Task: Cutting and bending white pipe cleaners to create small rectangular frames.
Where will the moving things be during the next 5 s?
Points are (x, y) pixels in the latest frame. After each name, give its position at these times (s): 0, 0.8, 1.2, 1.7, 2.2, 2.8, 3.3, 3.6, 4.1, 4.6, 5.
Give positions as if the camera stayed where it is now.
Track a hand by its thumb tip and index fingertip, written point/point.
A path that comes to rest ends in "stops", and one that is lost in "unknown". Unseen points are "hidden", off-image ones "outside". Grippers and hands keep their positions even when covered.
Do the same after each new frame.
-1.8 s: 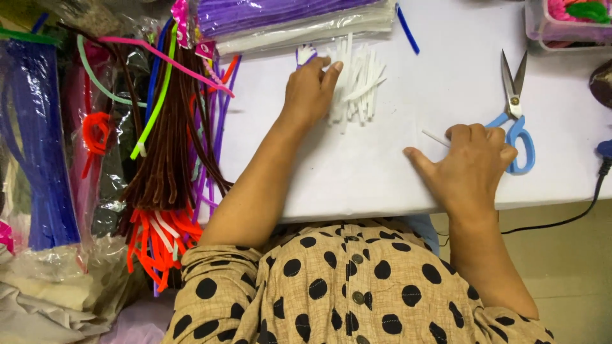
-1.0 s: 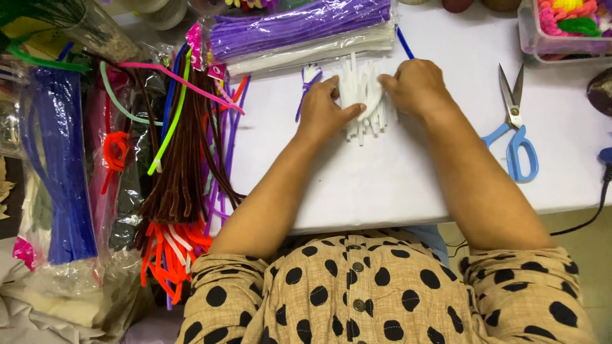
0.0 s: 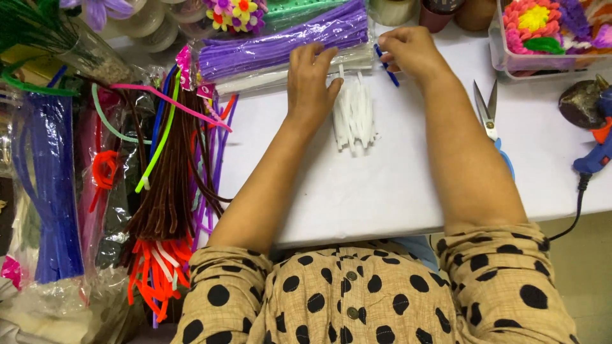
bunch of long white pipe cleaners: hidden hidden hidden hidden (341, 60) (341, 54) (350, 50) (393, 55) (471, 103) (454, 99) (462, 115)
left hand: (338, 79)/(334, 49) (321, 62)/(328, 26) (332, 70)/(328, 25) (322, 72)/(328, 28) (307, 59)/(325, 27) (307, 60)/(325, 26) (308, 59)/(324, 26) (310, 61)/(324, 24) (306, 57)/(324, 23) (334, 48)/(330, 40) (353, 101)/(335, 113)
right hand: (383, 45)/(378, 44) (372, 56)/(369, 42) (362, 59)/(367, 46) (359, 66)/(367, 57) (374, 57)/(379, 55) (374, 55)/(393, 32) (405, 43)/(408, 35) (455, 56)/(459, 50) (535, 132)/(542, 129) (438, 96)/(440, 81) (432, 76)/(425, 73)

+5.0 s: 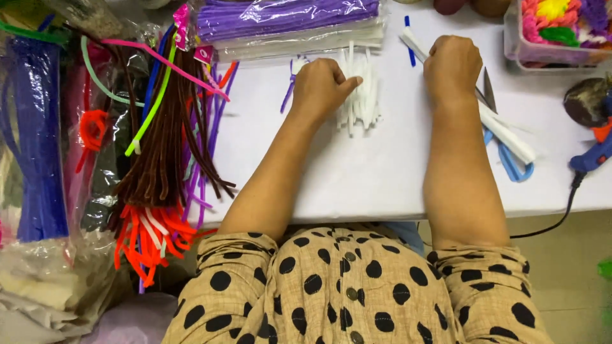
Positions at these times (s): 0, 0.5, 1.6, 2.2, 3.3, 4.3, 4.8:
long white pipe cleaner: hidden hidden (434, 57) (424, 88) (399, 60) (414, 56) (411, 64)
short white pipe cleaner piece: hidden (344, 88) (349, 65) (349, 50) (340, 46) (354, 80) hidden
left hand: (359, 83)/(340, 94) (338, 98)/(332, 106) (348, 57)/(345, 49) (350, 53)/(349, 45) (321, 38)/(329, 33) (311, 44)/(302, 16) (357, 71)/(352, 69)
right hand: (441, 65)/(434, 61) (451, 62)/(444, 59) (402, 31)/(396, 29) (363, 51)/(353, 46) (385, 57)/(378, 50) (396, 50)/(388, 50) (368, 62)/(364, 63)

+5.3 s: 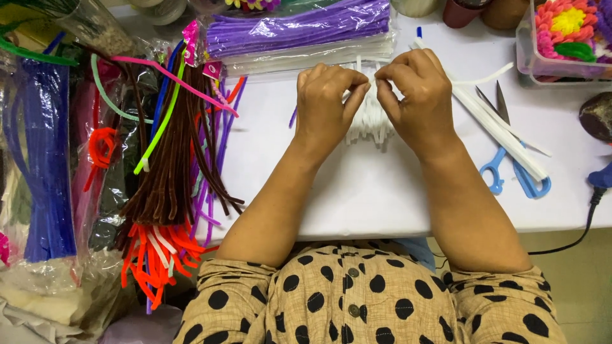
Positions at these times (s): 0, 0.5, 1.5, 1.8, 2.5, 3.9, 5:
long white pipe cleaner: (421, 79) (389, 80) (366, 73) (363, 73) (363, 73) (359, 66) (372, 74)
left hand: (367, 85)/(364, 86) (370, 79)/(372, 71) (337, 60)/(337, 54) (331, 58)/(332, 55) (340, 59)/(341, 55) (335, 56)/(342, 47) (370, 77)/(366, 75)
right hand: (383, 74)/(380, 75) (382, 67)/(376, 68) (381, 72)/(371, 69) (365, 83)/(367, 72) (373, 79)/(374, 72) (392, 76)/(386, 75) (384, 72)/(381, 77)

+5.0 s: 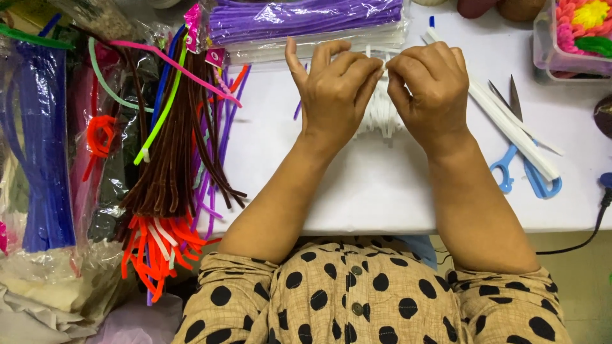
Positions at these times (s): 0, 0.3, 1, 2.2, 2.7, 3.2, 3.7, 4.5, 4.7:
long white pipe cleaner: (384, 65) (386, 69) (384, 57) (388, 47) (387, 53) (370, 80) (337, 51) (368, 120) (372, 118)
long white pipe cleaner: hidden hidden hidden (456, 66) (524, 79) (516, 78) (490, 38) (404, 79) (408, 79)
left hand: (382, 69)/(378, 66) (383, 76)/(379, 76) (374, 69)/(372, 64) (366, 66)/(365, 62) (355, 58)/(361, 57) (348, 51)/(339, 37) (348, 50)/(352, 35) (375, 67)/(378, 50) (363, 58)/(367, 39)
right hand: (397, 63)/(394, 69) (399, 62)/(395, 66) (427, 46)/(427, 48) (457, 65)/(457, 62) (467, 53)/(469, 42) (477, 49)/(482, 42) (488, 20)/(483, 18) (385, 64)/(383, 59) (389, 63)/(387, 56)

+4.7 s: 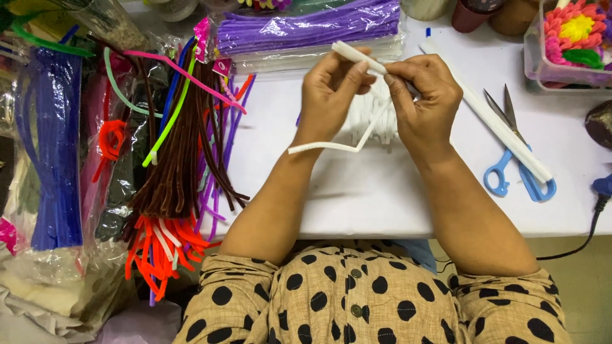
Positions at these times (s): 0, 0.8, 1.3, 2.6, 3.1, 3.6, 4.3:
long white pipe cleaner: (373, 122) (375, 122) (373, 122) (375, 114) (377, 111) (383, 109) (399, 63)
long white pipe cleaner: (406, 86) (409, 85) (407, 84) (394, 75) (398, 70) (398, 66) (405, 41)
left hand: (364, 66)/(368, 49) (364, 65)/(369, 49) (363, 64)/(367, 49) (355, 58)/(358, 51) (353, 56)/(357, 51) (361, 63)/(363, 54) (356, 60)/(354, 51)
right hand: (389, 70)/(387, 65) (386, 70)/(385, 67) (387, 71)/(382, 68) (392, 76)/(394, 60) (400, 74)/(394, 67) (410, 70)/(400, 67) (413, 67)/(409, 60)

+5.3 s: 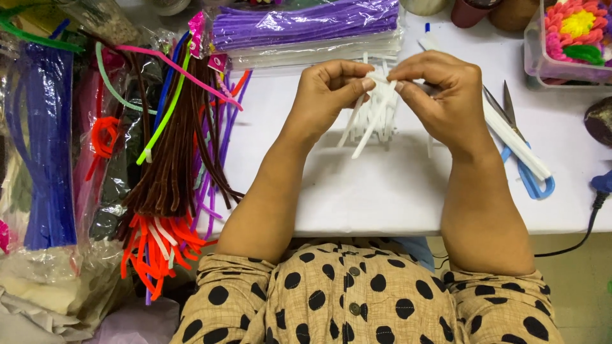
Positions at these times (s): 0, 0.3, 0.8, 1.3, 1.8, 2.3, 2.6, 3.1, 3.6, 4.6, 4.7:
long white pipe cleaner: (384, 88) (383, 87) (384, 76) (382, 75) (375, 66) (381, 64) (382, 63) (386, 58) (380, 58) (367, 93) (368, 96)
long white pipe cleaner: (391, 85) (398, 68) (387, 75) (385, 74) (378, 60) (383, 61) (384, 61) (388, 55) (382, 57) (370, 91) (371, 93)
left hand: (371, 83)/(373, 72) (373, 80)/(374, 69) (374, 84)/(379, 72) (371, 76)/(373, 71) (343, 60)/(344, 52) (341, 58)/(343, 51) (343, 59)/(344, 52) (347, 63)/(357, 50) (344, 64)/(348, 46) (352, 70)/(373, 89) (362, 81)/(375, 104)
right hand: (397, 80)/(390, 76) (405, 63)/(399, 57) (400, 76)/(391, 75) (391, 72)/(389, 71) (400, 77)/(408, 63) (410, 68)/(418, 61) (414, 65)/(420, 61) (421, 53)/(425, 54) (418, 58)/(418, 61) (398, 81)/(400, 83) (393, 86)/(395, 88)

